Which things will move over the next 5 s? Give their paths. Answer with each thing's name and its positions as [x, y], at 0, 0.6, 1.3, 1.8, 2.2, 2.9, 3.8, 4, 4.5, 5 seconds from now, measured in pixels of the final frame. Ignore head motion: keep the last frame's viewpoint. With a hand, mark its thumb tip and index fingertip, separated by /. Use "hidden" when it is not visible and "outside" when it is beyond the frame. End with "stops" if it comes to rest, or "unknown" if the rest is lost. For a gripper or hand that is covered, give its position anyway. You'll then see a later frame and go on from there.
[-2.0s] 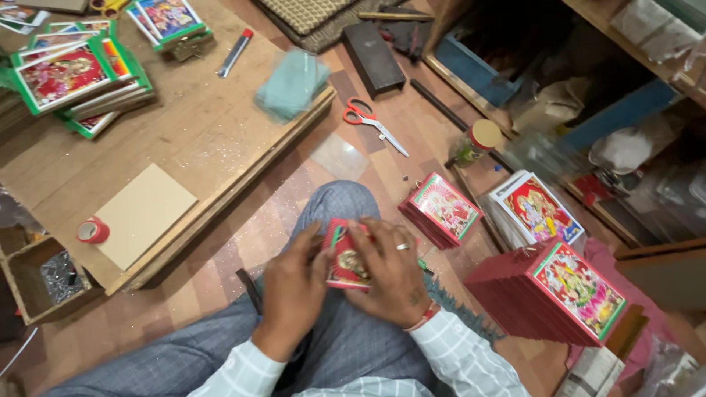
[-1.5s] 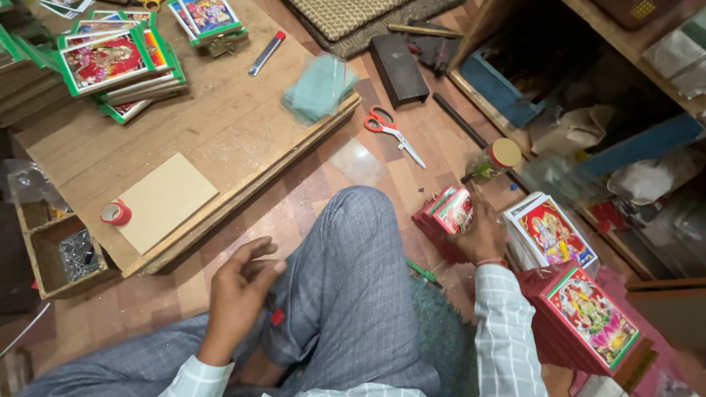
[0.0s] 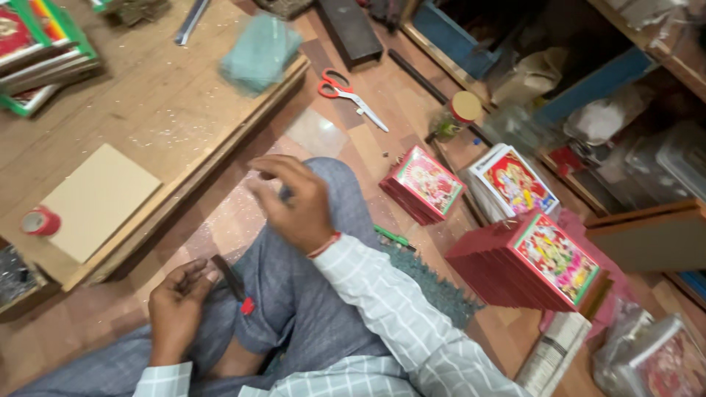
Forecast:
small red-framed deity picture: [429, 182] [429, 182] [429, 182] [429, 182] [429, 182] [413, 202] [406, 213] [397, 215] hidden hidden
stack of small red-framed pictures: [420, 187] [420, 187] [420, 187] [420, 187] [420, 187] [415, 201] [411, 209] [415, 201] stops
left hand: [211, 276]/[205, 263] [218, 285]/[210, 277] [210, 283]/[211, 287] [195, 272]/[193, 269] [207, 242]/[194, 224] [410, 189]/[388, 185] [394, 144]/[401, 181] [408, 155]/[410, 165] [407, 167]/[395, 162] [402, 170]/[394, 163]
right hand: [252, 185]/[256, 166] [158, 169]/[161, 160] [119, 214]/[116, 200] [119, 188]/[118, 167] [349, 149]/[391, 128] [428, 201]/[429, 201] [418, 218]/[438, 207] [405, 224]/[462, 201] [387, 232]/[454, 211] [392, 224]/[445, 201]

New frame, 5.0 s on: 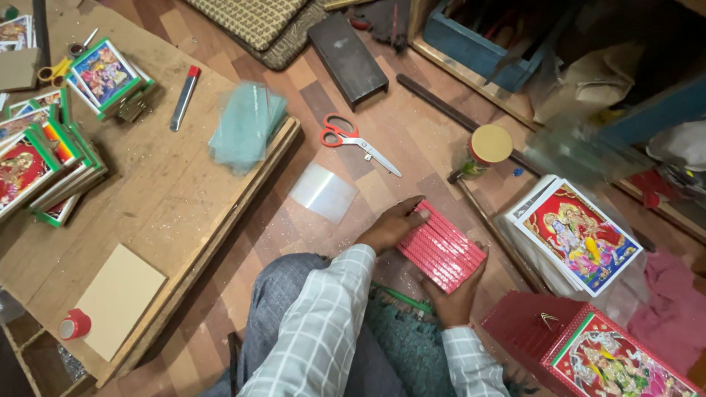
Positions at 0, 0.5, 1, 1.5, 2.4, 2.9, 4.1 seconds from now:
stack of small red-framed pictures: [440, 247] [433, 237] [429, 229] [449, 247] [448, 241] [456, 229] [450, 230]
left hand: [426, 213]/[421, 199] [431, 218]/[425, 199] [390, 194]/[387, 196] [437, 285]/[438, 219] [420, 262]/[425, 200] [422, 259]/[436, 209] [407, 213]/[394, 202]
right hand: [418, 277]/[482, 247] [405, 270]/[461, 216] [415, 258]/[451, 205] [438, 291]/[466, 238] [425, 271]/[465, 230] [432, 264]/[488, 226] [438, 261]/[472, 206]

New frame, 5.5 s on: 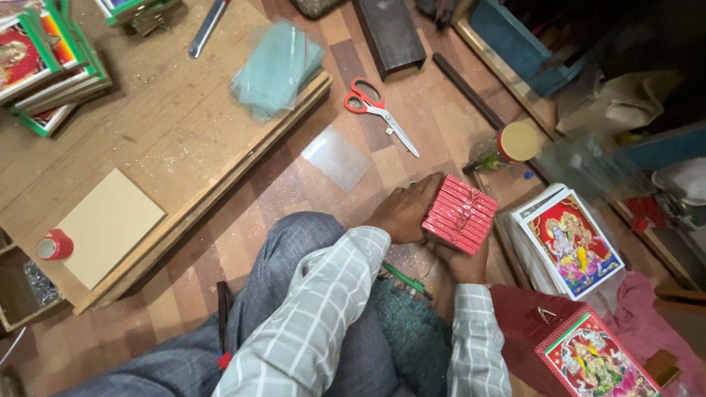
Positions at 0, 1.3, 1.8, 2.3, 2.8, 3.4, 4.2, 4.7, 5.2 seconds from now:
stack of small red-framed pictures: [459, 214] [448, 222] [449, 223] [447, 227] [451, 225] [440, 214] stops
left hand: [436, 231]/[441, 173] [441, 208]/[438, 202] [448, 218]/[439, 213] [444, 219]/[420, 219] [447, 211]/[429, 207] [405, 180]/[397, 178] [401, 172]/[396, 172] [385, 139]/[379, 139] [398, 142]/[391, 135]
right hand: [433, 245]/[456, 218] [464, 265]/[450, 252] [469, 248]/[464, 239] [467, 249]/[462, 245] [469, 248]/[467, 240] [458, 275]/[477, 271] [408, 307]/[427, 297] [471, 198]/[495, 192] [495, 155]/[538, 131]

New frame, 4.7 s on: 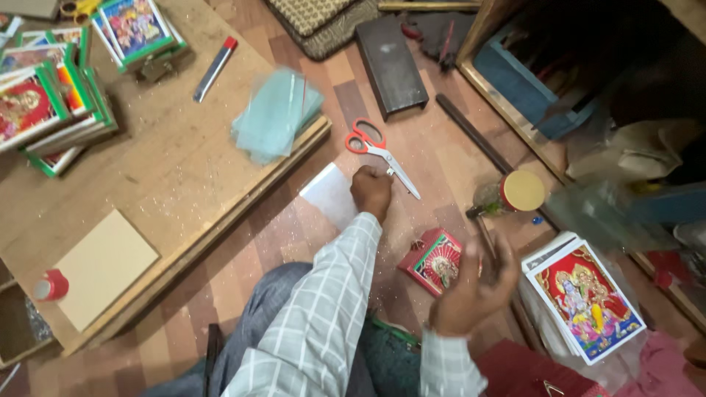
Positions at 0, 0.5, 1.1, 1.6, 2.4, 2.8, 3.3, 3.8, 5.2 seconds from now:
clear jar with red and gold lid: [511, 194] [511, 198] [417, 186] [199, 313] [135, 320] [131, 296] [125, 262] [93, 301] [156, 304]
left hand: [388, 176]/[382, 176] [402, 178]/[395, 172] [364, 159]/[362, 151] [179, 288]/[205, 279] [104, 286]/[114, 258] [141, 297]/[97, 288] [170, 280]/[158, 269] [69, 282]/[51, 254] [212, 311]/[160, 272]
right hand: [472, 249]/[499, 243] [503, 196]/[547, 174] [418, 189]/[470, 159] [175, 336]/[205, 277] [139, 345]/[140, 292] [97, 337]/[67, 308] [100, 309]/[129, 231] [128, 307]/[128, 240] [174, 290]/[165, 246]

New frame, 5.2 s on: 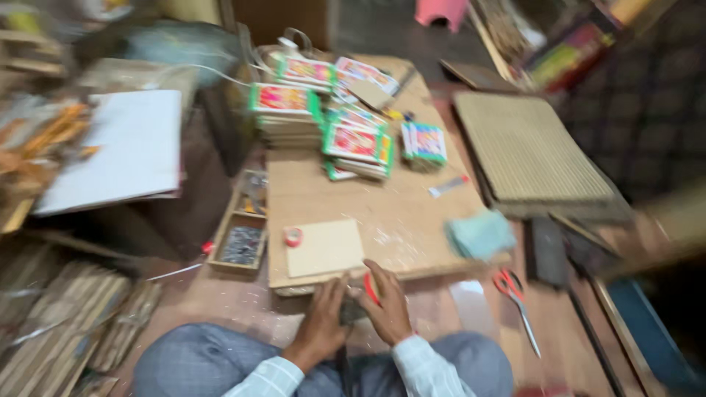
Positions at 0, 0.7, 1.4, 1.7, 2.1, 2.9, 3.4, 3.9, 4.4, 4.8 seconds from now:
clear jar with red and gold lid: [360, 296] [566, 340] hidden hidden hidden [572, 346] stops
green-edged red deity picture: [353, 141] [353, 141] [353, 141] [358, 142] [359, 135] [392, 223] [344, 260] [344, 264] stops
left hand: [350, 329]/[348, 275] [361, 328]/[355, 297] [378, 346]/[375, 330] [389, 335]/[389, 333] [388, 342]/[389, 331] [354, 266]/[349, 258] [318, 275]/[316, 261] [320, 285]/[316, 275] [305, 280]/[297, 269] [319, 279]/[315, 269]
right hand: [356, 294]/[367, 262] [560, 325]/[597, 321] [440, 195]/[456, 177] [383, 170]/[383, 136] [401, 148]/[403, 140] [429, 244]/[431, 234] [380, 276]/[376, 265] [371, 279]/[374, 262] [428, 237]/[451, 228] [494, 252]/[497, 259]

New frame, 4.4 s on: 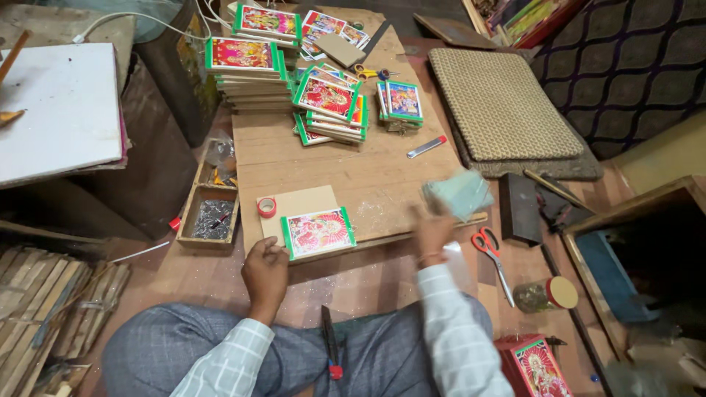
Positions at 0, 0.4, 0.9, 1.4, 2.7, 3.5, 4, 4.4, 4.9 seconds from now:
clear plastic sleeve: hidden [463, 196] [476, 188] [331, 258] [325, 269] [301, 241] [300, 241] [291, 239] [318, 237]
left hand: [284, 251]/[275, 241] [298, 249]/[293, 240] [300, 245]/[298, 238] [311, 229]/[320, 229] [335, 245]/[355, 250] [298, 220]/[305, 221] [293, 221]/[301, 224] [283, 221]/[289, 224] [300, 222]/[307, 230]
right hand: [408, 200]/[430, 190] [472, 211]/[475, 218] [493, 205]/[490, 203] [358, 271]/[356, 262] [334, 242]/[332, 211] [330, 247]/[330, 244] [327, 248]/[330, 237] [326, 248]/[325, 232] [347, 236]/[339, 246]

